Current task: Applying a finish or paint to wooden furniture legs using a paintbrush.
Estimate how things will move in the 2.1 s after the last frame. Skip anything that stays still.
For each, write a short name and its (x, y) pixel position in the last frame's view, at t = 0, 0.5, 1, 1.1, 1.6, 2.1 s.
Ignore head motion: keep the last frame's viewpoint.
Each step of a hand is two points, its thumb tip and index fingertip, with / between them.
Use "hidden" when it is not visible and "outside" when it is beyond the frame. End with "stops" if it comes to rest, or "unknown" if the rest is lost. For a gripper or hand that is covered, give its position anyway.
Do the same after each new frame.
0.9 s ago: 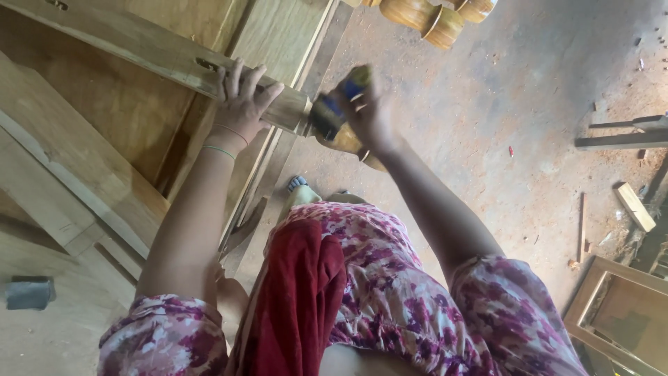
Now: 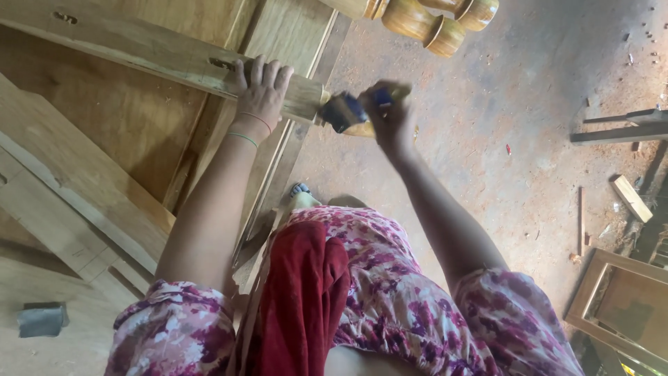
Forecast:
blue-handled paintbrush: (363, 104) (365, 126) (366, 84) (370, 83) (341, 150) (358, 134)
long wooden furniture leg with turned end: (200, 65) (199, 61) (191, 70) (190, 73) (189, 74) (193, 68)
left hand: (276, 113)/(289, 65) (272, 97)/(284, 68) (258, 115)/(264, 99) (258, 126)/(262, 99) (248, 121)/(264, 84) (276, 123)/(282, 74)
right hand: (364, 102)/(368, 93) (361, 119)/(375, 109) (366, 73)/(384, 71) (369, 72)/(389, 71) (335, 143)/(349, 140) (353, 135)/(364, 134)

